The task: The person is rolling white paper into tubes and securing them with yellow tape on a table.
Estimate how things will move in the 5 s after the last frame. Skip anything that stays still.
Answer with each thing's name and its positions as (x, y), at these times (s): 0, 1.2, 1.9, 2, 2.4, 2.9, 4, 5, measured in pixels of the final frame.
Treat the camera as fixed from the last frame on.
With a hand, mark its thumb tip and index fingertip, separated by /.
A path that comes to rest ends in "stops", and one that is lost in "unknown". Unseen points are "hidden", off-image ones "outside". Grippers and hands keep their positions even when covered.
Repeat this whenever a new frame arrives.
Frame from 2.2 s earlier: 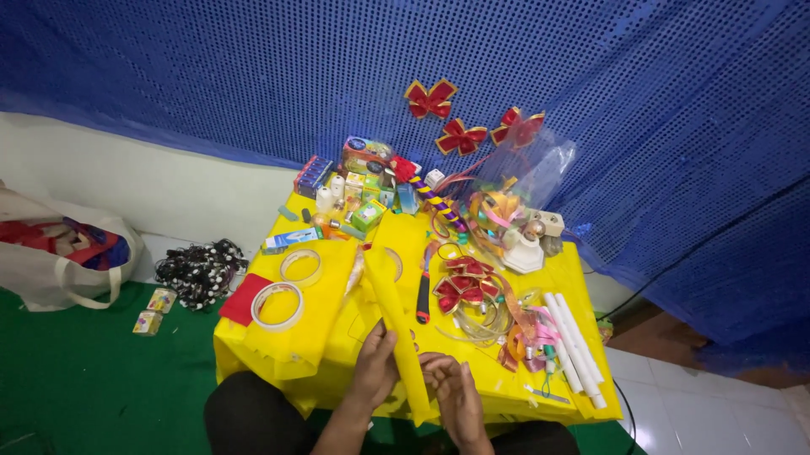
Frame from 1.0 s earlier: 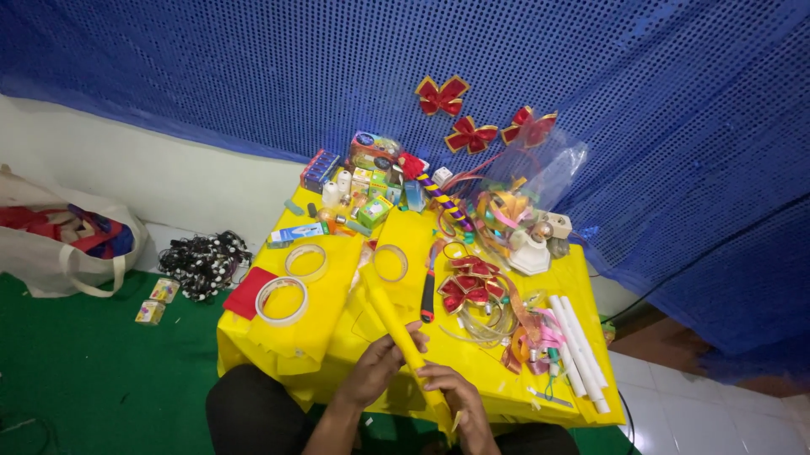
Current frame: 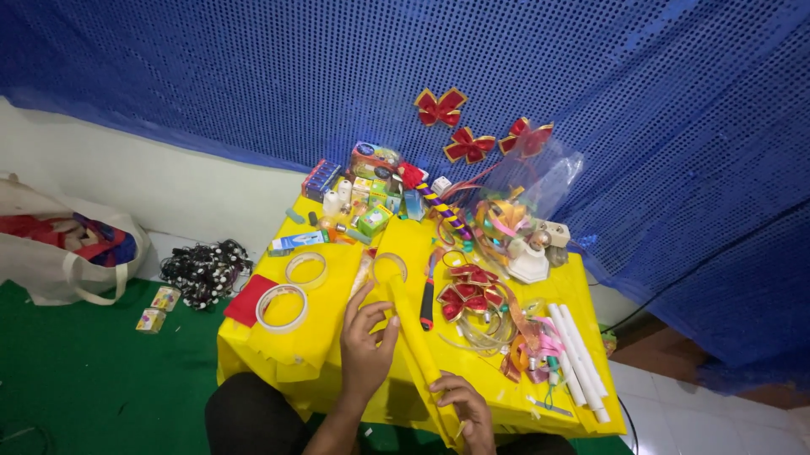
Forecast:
yellow wrapping sheet: (421, 358) (476, 356) (464, 354) (462, 353) (439, 352) (427, 353) (440, 381) (452, 382)
white paper tube: hidden hidden (459, 353) (458, 352) (437, 355) hidden hidden (448, 371)
left hand: (395, 318)/(396, 308) (380, 279)/(381, 280) (507, 317)/(502, 320) (475, 313)/(475, 316) (411, 330)/(425, 314) (422, 345)/(425, 321) (441, 385)/(438, 382) (424, 386)/(446, 370)
right hand: (465, 415)/(438, 404) (520, 412)/(490, 398) (514, 406)/(479, 396) (512, 405)/(479, 394) (483, 391)/(455, 386) (470, 390)/(444, 386) (509, 390)/(472, 359) (509, 381)/(481, 355)

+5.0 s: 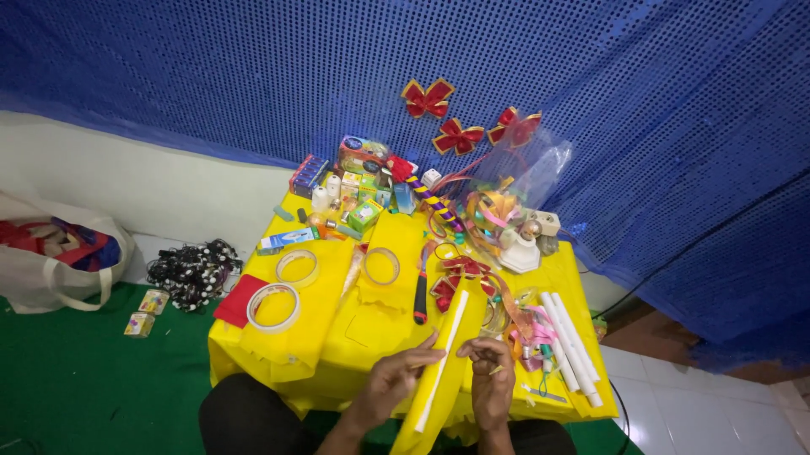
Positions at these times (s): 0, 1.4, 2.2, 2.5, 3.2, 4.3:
yellow wrapping sheet: (445, 373) (440, 353) (442, 349) (441, 346) (440, 345) (425, 368)
white paper tube: (442, 361) (416, 335) (425, 334) (425, 334) (428, 333) hidden
left hand: (418, 378)/(439, 361) (422, 353)/(411, 357) (424, 356)/(431, 349) (420, 355)/(429, 349) (424, 355)/(424, 350) (432, 366)/(424, 339)
right hand: (502, 369)/(474, 345) (481, 367)/(460, 354) (459, 376)/(448, 358) (460, 375)/(447, 356) (457, 366)/(442, 351) (457, 377)/(440, 357)

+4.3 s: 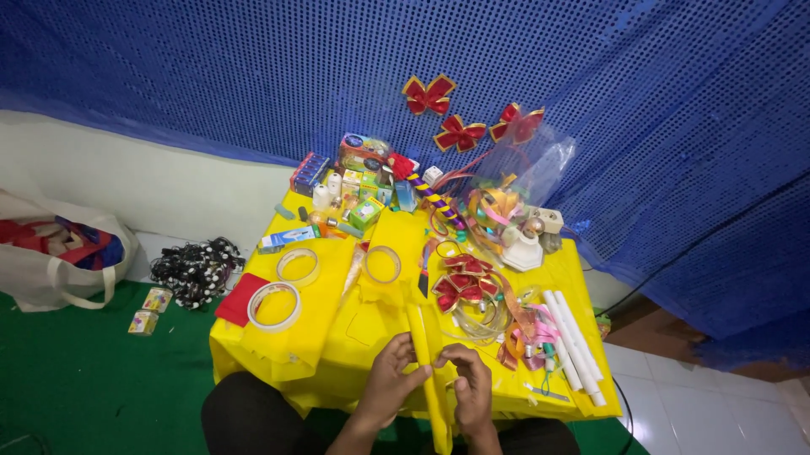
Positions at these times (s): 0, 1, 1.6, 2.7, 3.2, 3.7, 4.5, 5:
yellow wrapping sheet: (428, 368) (404, 344) (399, 321) (403, 326) stops
left hand: (435, 365)/(427, 338) (420, 348)/(407, 318) (404, 314)/(391, 289) (411, 325)/(399, 299) stops
right hand: (460, 377)/(442, 356) (472, 367)/(443, 367) (460, 337)/(438, 339) (457, 335)/(447, 336) (457, 340)/(458, 335) stops

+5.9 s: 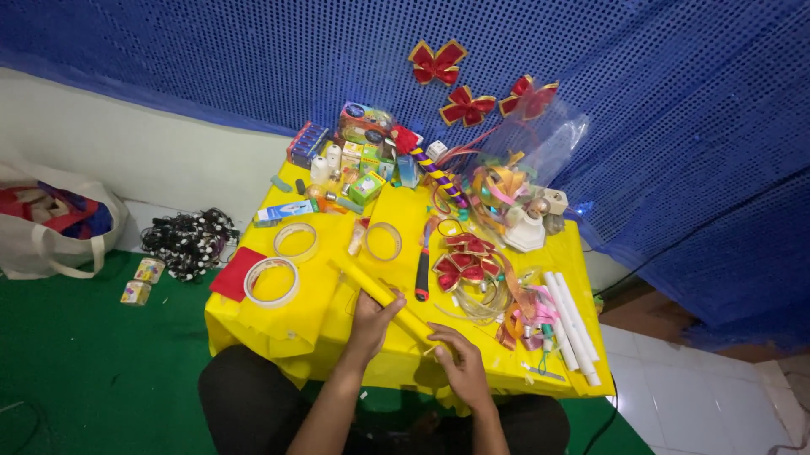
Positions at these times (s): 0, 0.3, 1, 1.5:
yellow wrapping sheet: (390, 303) (388, 309) (388, 322) (390, 329)
left hand: (405, 299)/(393, 286) (405, 301)/(389, 284) (401, 304)/(384, 292) (398, 315)/(389, 298)
right hand: (435, 344)/(425, 339) (418, 350)/(410, 340) (412, 347)/(393, 347) (431, 330)/(401, 337)

